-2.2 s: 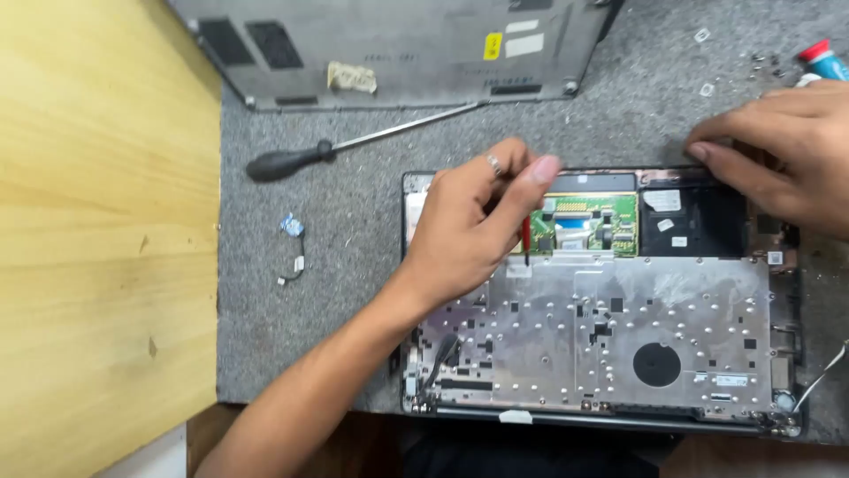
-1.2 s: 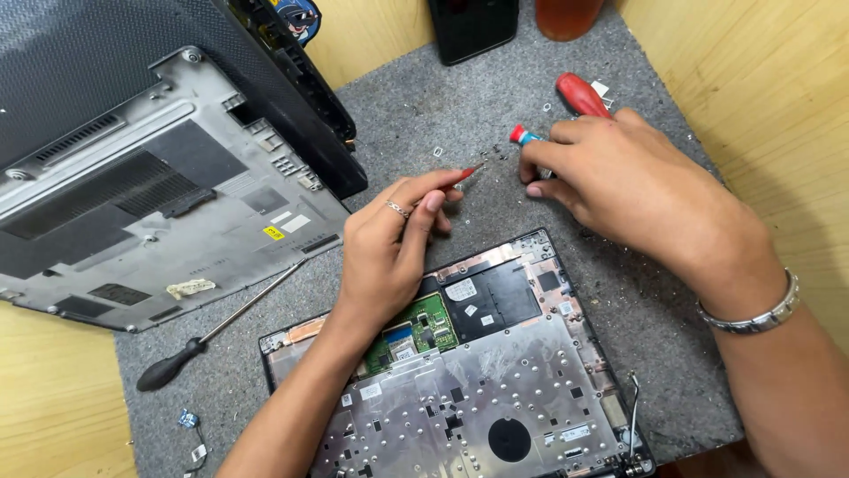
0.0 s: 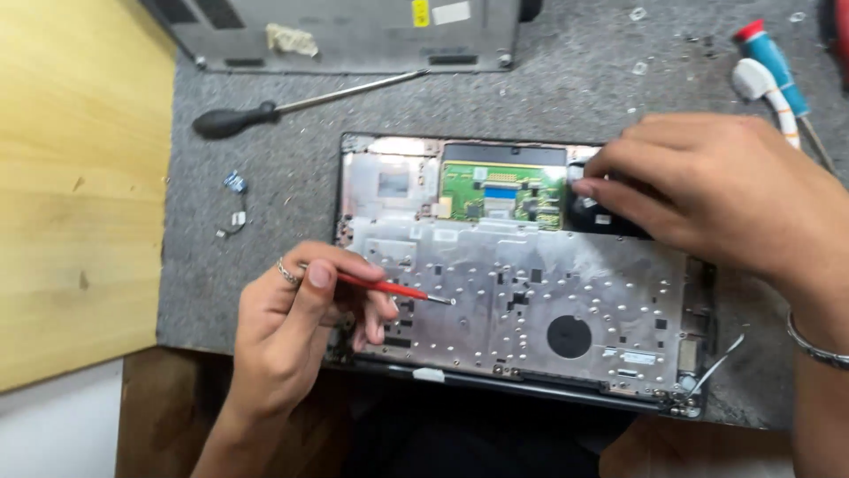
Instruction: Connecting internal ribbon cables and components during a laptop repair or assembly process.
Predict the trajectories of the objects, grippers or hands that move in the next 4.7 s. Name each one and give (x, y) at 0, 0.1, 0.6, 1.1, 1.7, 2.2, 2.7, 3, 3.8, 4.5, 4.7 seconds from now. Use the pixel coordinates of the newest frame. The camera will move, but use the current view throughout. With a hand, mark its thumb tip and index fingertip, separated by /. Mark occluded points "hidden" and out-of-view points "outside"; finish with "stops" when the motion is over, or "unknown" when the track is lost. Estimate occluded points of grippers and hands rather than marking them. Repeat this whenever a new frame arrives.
small red precision screwdriver: (382, 285) (353, 327) (329, 349) (336, 356) (336, 353) (335, 353) (325, 356) (334, 360) (346, 361) hidden hidden
left hand: (323, 272)/(372, 277) (300, 323)/(351, 320) (285, 346)/(333, 342) (305, 344)/(348, 353) (303, 344)/(347, 351) (303, 348)/(347, 353) (281, 351)/(329, 351) (299, 362)/(343, 359) (310, 371)/(349, 360) (396, 391)/(376, 397) (364, 409)/(394, 374)
right hand: (589, 189)/(605, 182) (539, 240)/(548, 223) (518, 275)/(501, 240) (521, 280)/(493, 239) (486, 326)/(456, 302) (456, 373)/(406, 347) (453, 363)/(405, 346) (450, 371)/(401, 337) (455, 342)/(403, 331) (409, 391)/(428, 382) (384, 376)/(417, 361)

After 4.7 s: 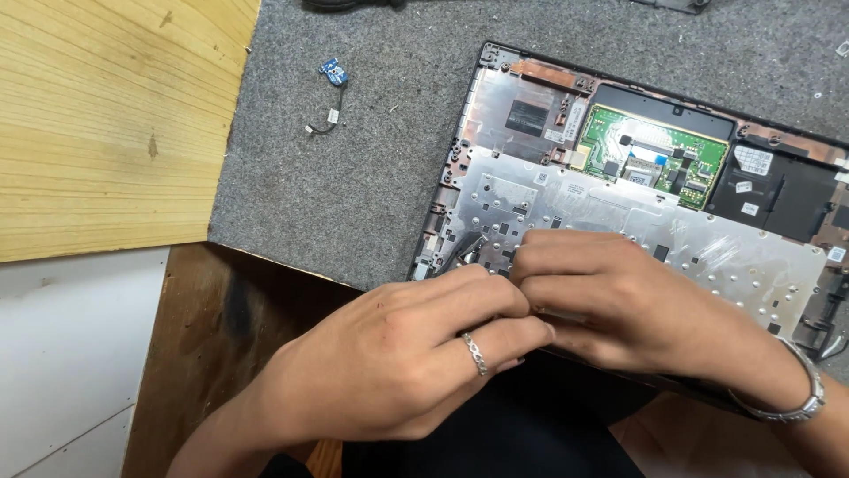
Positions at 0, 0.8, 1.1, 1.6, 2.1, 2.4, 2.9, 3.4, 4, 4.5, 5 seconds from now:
small red precision screwdriver: hidden hidden (509, 352) (516, 326) (506, 346) (500, 359) (435, 269) (382, 242) (385, 260) (391, 266) (366, 268)
black display cable with connector: (464, 246) (464, 246) (464, 246) (464, 246) (464, 246) (464, 246) (464, 246) (453, 238) (441, 233) (453, 243) (415, 224)
left hand: (511, 360)/(539, 329) (514, 332)/(538, 321) (546, 362)/(539, 332) (530, 332)/(514, 310) (500, 338)/(524, 338) (471, 343)/(517, 347) (417, 260)/(423, 259) (362, 242)/(362, 236) (370, 252)/(376, 259) (383, 265)/(389, 274) (348, 265)/(365, 269)
right hand: (520, 329)/(541, 319) (520, 341)/(500, 331) (502, 332)/(531, 324) (521, 320)/(506, 321) (514, 323)/(530, 329) (509, 335)/(549, 340) (526, 282)/(503, 258) (530, 276)/(475, 240) (509, 274)/(464, 230) (513, 270)/(491, 233) (434, 276)/(392, 238)

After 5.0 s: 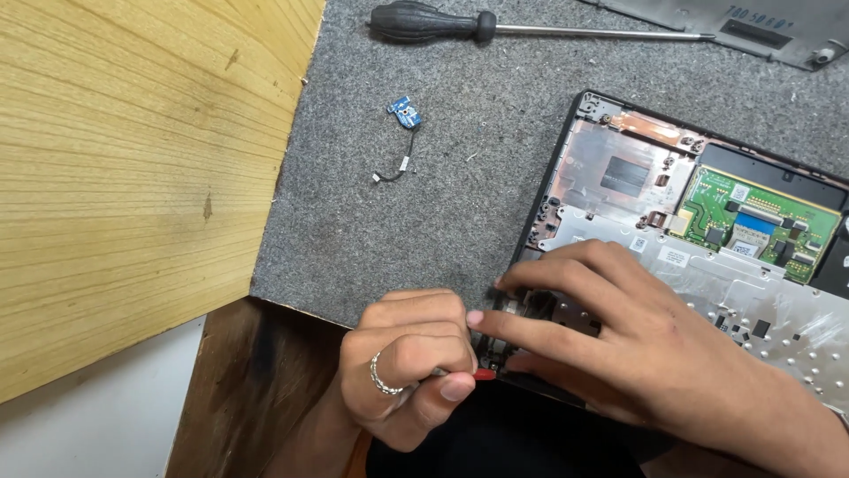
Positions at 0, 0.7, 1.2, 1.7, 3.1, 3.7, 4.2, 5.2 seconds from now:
small red precision screwdriver: (478, 374) (484, 369) (516, 362) (488, 367) (502, 335) (511, 336) (512, 354) (520, 345)
black display cable with connector: (511, 304) hidden hidden (525, 287) (525, 305) (532, 297) (536, 310) (552, 304)
left hand: (465, 379)/(468, 369) (476, 379)/(474, 371) (507, 382)/(505, 369) (478, 373)/(471, 368) (491, 365)/(493, 346) (510, 362)/(496, 359) (503, 372)/(495, 354) (509, 365)/(497, 353)
right hand: (530, 362)/(479, 316) (580, 370)/(535, 345) (557, 361)/(529, 334) (528, 338)/(517, 322) (514, 345)/(518, 295) (549, 329)/(538, 295) (572, 356)/(546, 324) (605, 374)/(558, 326)

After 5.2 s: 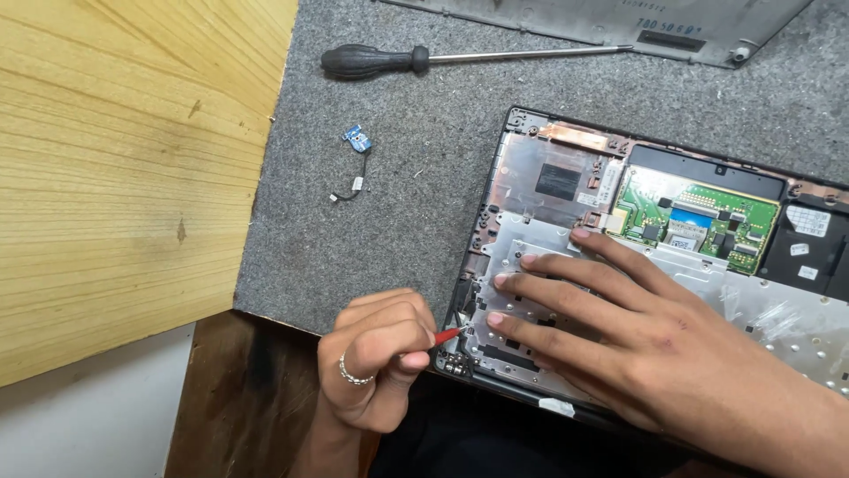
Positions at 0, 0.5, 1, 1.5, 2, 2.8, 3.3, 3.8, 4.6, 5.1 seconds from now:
small red precision screwdriver: (440, 337) (442, 349) (563, 292) outside outside (404, 372) (424, 347) stops
black display cable with connector: (464, 297) (482, 295) (532, 320) hidden hidden (467, 329) (460, 317) (464, 314) hidden hidden
left hand: (423, 354)/(425, 347) (417, 361)/(423, 347) (543, 287)/(521, 269) outside outside (370, 365)/(372, 360) (412, 336)/(409, 339) (409, 342)/(412, 339) stops
right hand: (542, 368)/(491, 322) (551, 369)/(505, 329) (559, 345)/(541, 333) (556, 342)/(548, 341) (554, 344)/(549, 342) (523, 346)/(467, 312) (479, 315)/(459, 294) (480, 313)/(459, 294) (490, 369)/(458, 328) (481, 367)/(462, 318)

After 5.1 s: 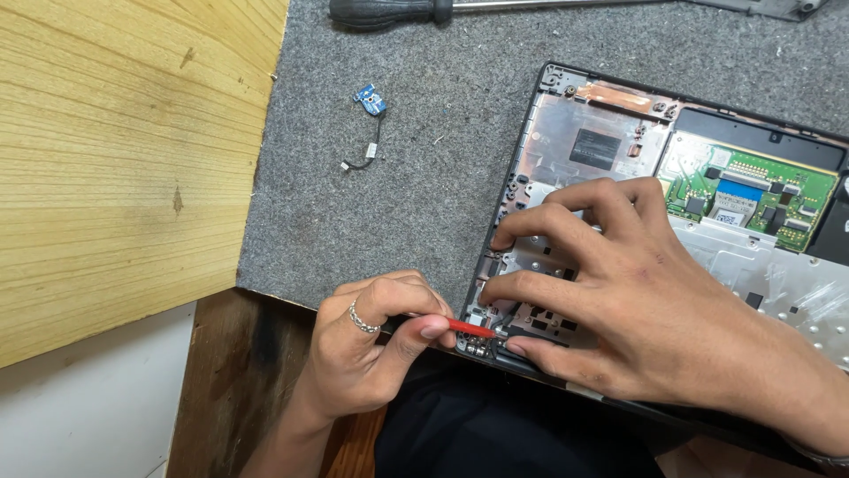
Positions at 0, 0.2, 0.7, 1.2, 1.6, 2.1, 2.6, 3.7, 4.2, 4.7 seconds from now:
small red precision screwdriver: (459, 325) (453, 326) (458, 335) (466, 341) (467, 342) hidden hidden outside outside outside
left hand: (442, 323)/(441, 319) (433, 323)/(430, 317) (442, 334)/(441, 325) (453, 340)/(450, 336) (450, 343)/(445, 336) (529, 413)/(523, 399) (530, 394)/(534, 374) outside/(826, 438) outside/(828, 410) outside/(830, 424)
right hand: (511, 347)/(490, 296) (508, 349)/(488, 295) (518, 340)/(495, 300) (518, 344)/(495, 304) (523, 344)/(500, 304) (541, 378)/(512, 360) (532, 373)/(515, 367) outside outside/(839, 437) outside/(838, 434)

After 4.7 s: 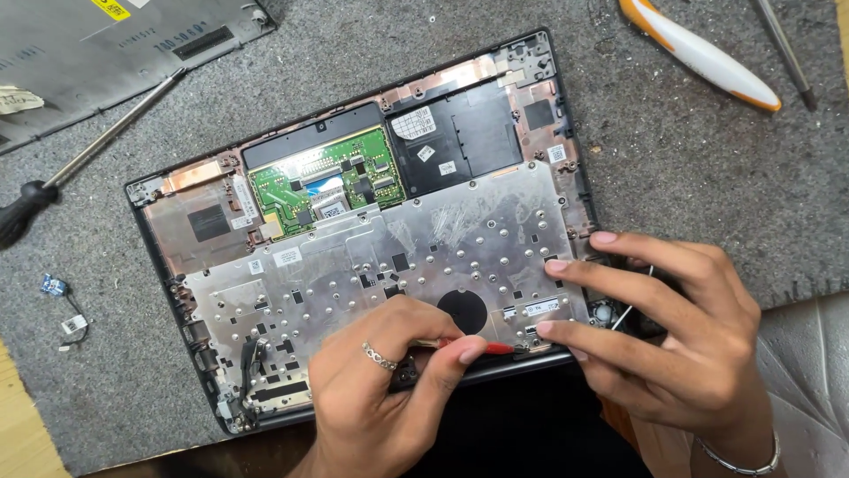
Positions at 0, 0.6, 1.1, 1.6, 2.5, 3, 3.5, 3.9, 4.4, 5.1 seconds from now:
small red precision screwdriver: (480, 347) (481, 346) (479, 335) (479, 334) (485, 339) (541, 377) (569, 433) (395, 392) (121, 424) (119, 458)
left hand: (473, 339)/(462, 344) (473, 332)/(455, 341) (477, 309)/(464, 336) (475, 310)/(458, 334) (480, 317)/(456, 341) (559, 411)/(563, 428) (569, 410)/(589, 393) (363, 415)/(382, 382) (81, 438)/(113, 422) (100, 466)/(138, 445)
right hand: (583, 340)/(540, 324) (588, 336)/(542, 325) (586, 338)/(540, 322) (589, 340)/(543, 321) (588, 342)/(544, 323) (594, 352)/(544, 324) (593, 361)/(554, 323) (579, 340)/(543, 326) (577, 327)/(549, 314) (286, 428)/(260, 401)

